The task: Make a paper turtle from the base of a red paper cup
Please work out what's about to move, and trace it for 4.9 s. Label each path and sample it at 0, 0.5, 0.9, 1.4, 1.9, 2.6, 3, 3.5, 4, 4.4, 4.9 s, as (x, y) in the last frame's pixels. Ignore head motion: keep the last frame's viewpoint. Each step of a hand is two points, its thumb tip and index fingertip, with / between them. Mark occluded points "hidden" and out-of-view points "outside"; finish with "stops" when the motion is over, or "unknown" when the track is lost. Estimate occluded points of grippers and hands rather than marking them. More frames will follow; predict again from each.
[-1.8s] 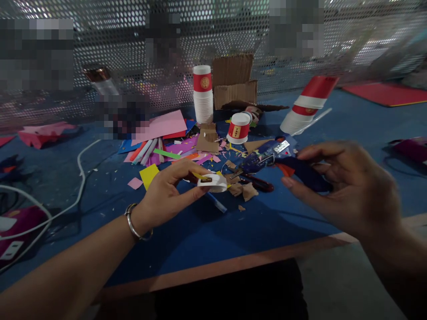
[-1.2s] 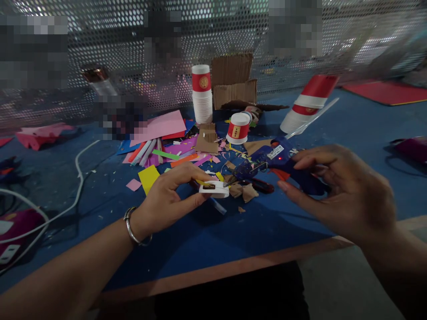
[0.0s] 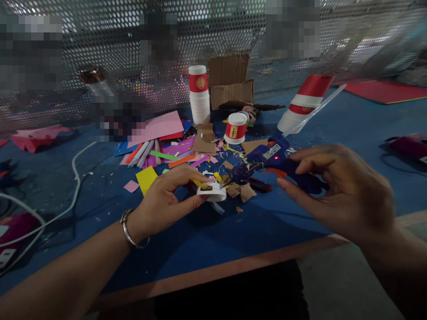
white cup-base turtle body with yellow strip: (211, 191) (212, 189) (208, 183) (208, 183) (208, 186) (207, 184) (206, 180) (196, 168) (182, 161) (183, 163) (191, 168)
dark blue hot glue gun: (275, 157) (279, 156) (283, 153) (279, 154) (278, 155) (278, 155) (279, 153) (295, 149) (280, 155) stops
left hand: (207, 194)/(212, 186) (209, 194)/(210, 185) (209, 192)/(200, 183) (210, 192)/(201, 184) (210, 193)/(203, 186) (209, 193)/(202, 185) (212, 188)/(196, 177) (204, 179)/(195, 168) (189, 168)/(183, 160) (188, 169)/(185, 162) (195, 177)/(182, 167)
right hand: (280, 176)/(299, 176) (281, 174)/(301, 174) (283, 177)/(303, 170) (279, 179)/(300, 174) (279, 178)/(303, 178) (282, 175)/(304, 180) (285, 171)/(303, 177) (295, 160)/(309, 156) (266, 162)/(272, 160) (212, 178)/(208, 178) (214, 173)/(209, 176)

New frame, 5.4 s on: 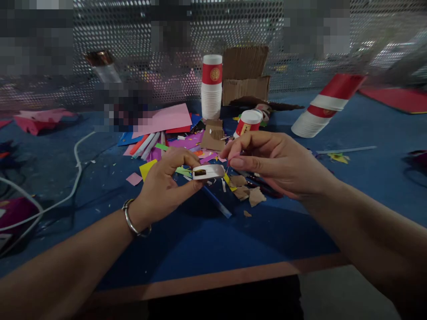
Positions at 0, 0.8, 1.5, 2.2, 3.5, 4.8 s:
white cup-base turtle body with yellow strip: (208, 172) (209, 176) (210, 177) (208, 166) (192, 149) (188, 149)
small pink paper leg: (223, 160) (216, 173) (216, 174) (204, 156) (178, 139) (174, 138)
left hand: (206, 177)/(199, 176) (209, 180)/(201, 181) (207, 180)/(203, 182) (214, 175)/(199, 169) (198, 155)/(181, 148) (195, 158)/(177, 148)
right hand: (224, 164)/(231, 162) (212, 177)/(219, 170) (211, 176)/(220, 170) (218, 159)/(216, 155) (202, 169)/(204, 168) (207, 161)/(205, 164)

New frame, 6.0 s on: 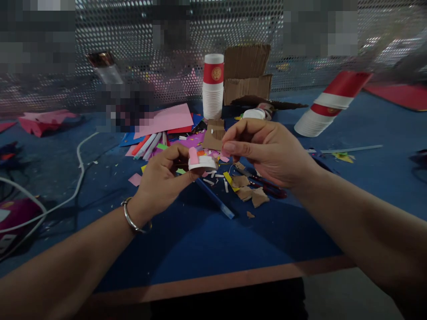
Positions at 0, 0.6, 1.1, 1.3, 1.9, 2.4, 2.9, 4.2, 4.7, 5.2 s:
white cup-base turtle body with yellow strip: (202, 164) (206, 166) (207, 167) (208, 168) (209, 171) (209, 170) (209, 170) (211, 175) stops
small pink paper leg: (193, 156) (198, 159) (199, 160) (201, 161) (202, 162) (201, 162) (201, 161) (211, 168) stops
small pink paper leg: (224, 156) (216, 162) (216, 162) (217, 164) (216, 165) (218, 159) (218, 157) hidden hidden hidden
left hand: (211, 171)/(196, 164) (212, 175)/(199, 168) (213, 175)/(202, 168) (212, 175)/(202, 170) (210, 177)/(199, 172) (210, 176)/(201, 171) (211, 176)/(200, 172) (208, 180)/(203, 177) (208, 181)/(205, 181) (210, 182)/(205, 184)
right hand: (218, 151)/(224, 144) (208, 163)/(220, 157) (209, 165)/(219, 159) (208, 167)/(220, 160) (206, 170)/(220, 161) (206, 171)/(218, 157) (206, 170)/(215, 154) (206, 181)/(211, 160) (207, 178)/(209, 160) (205, 180)/(206, 163)

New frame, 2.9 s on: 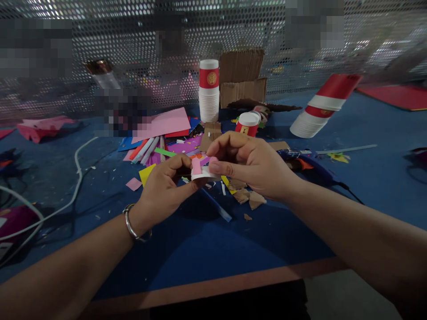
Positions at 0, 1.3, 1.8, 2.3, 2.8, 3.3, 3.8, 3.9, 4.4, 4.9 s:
white cup-base turtle body with yellow strip: (205, 174) (207, 179) (207, 180) (208, 182) (209, 183) (205, 174) stops
small pink paper leg: (196, 165) (207, 172) (207, 172) (208, 172) (208, 173) (200, 165) (199, 164) stops
left hand: (207, 180)/(196, 176) (204, 184)/(200, 181) (205, 184)/(201, 185) (207, 186)/(202, 188) (207, 186)/(203, 187) (207, 182)/(201, 177) (214, 183)/(202, 178) (215, 183)/(203, 178) (214, 182)/(204, 175) (215, 180)/(203, 174)
right hand: (201, 175)/(210, 158) (201, 185)/(207, 164) (202, 182)/(205, 164) (201, 184)/(202, 167) (201, 185)/(201, 167) (203, 170)/(208, 160) (204, 163)/(207, 159) (203, 161)/(207, 159) (201, 164)/(214, 165) (202, 162)/(216, 164)

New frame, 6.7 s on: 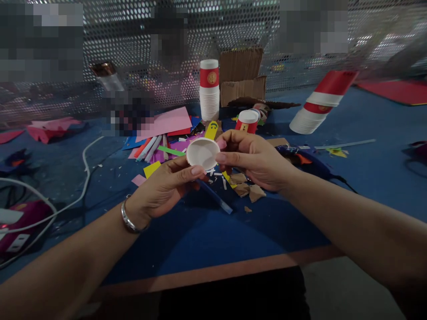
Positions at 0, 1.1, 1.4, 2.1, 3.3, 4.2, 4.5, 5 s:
white cup-base turtle body with yellow strip: (203, 155) (193, 178) (195, 189) (202, 210) (199, 206) (203, 205) stops
blue pen: (216, 196) (216, 196) (216, 196) (216, 196) (217, 190) (223, 164) (212, 175) (210, 184)
small pink paper leg: hidden (208, 184) (212, 196) hidden (215, 212) (218, 209) stops
small pink paper leg: hidden (206, 167) (208, 176) (212, 198) hidden (208, 191) stops
left hand: (207, 167)/(203, 160) (198, 178)/(192, 172) (196, 189)/(191, 182) (202, 216)/(196, 205) (209, 222)/(207, 208) (213, 218)/(205, 196) (210, 221)/(203, 195) (208, 219)/(206, 174)
right hand: (209, 164)/(220, 150) (204, 171)/(211, 172) (209, 193)/(212, 184) (221, 179)/(214, 178) (226, 192)/(220, 197) (224, 168)/(224, 166) (221, 182)/(221, 180) (215, 193)/(216, 195)

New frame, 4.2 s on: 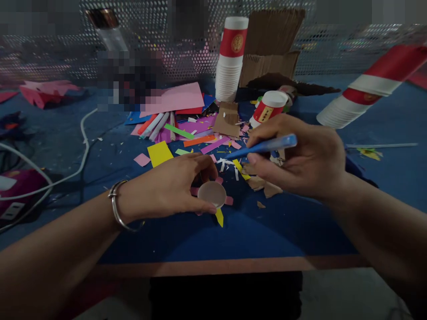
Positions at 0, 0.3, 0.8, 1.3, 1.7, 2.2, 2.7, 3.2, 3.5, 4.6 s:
blue pen: (260, 148) (254, 161) (243, 175) (236, 180) (236, 175) (246, 193) (242, 171) (224, 169) (224, 167) (239, 173)
left hand: (223, 211)/(215, 184) (220, 213)/(213, 184) (218, 210)/(218, 160) (217, 210)/(221, 161) (220, 204)/(223, 164) (218, 205)/(224, 168) (214, 201)/(219, 174) (213, 205)/(220, 169) (215, 205)/(217, 171) (223, 202)/(218, 176)
right hand: (246, 155)/(246, 154) (243, 172)/(247, 170) (233, 184)/(237, 187) (229, 189)/(230, 194) (230, 183)/(231, 185) (232, 195)/(242, 206) (234, 177)/(244, 187) (222, 172)/(226, 175) (222, 166)/(228, 173) (235, 175)/(237, 182)

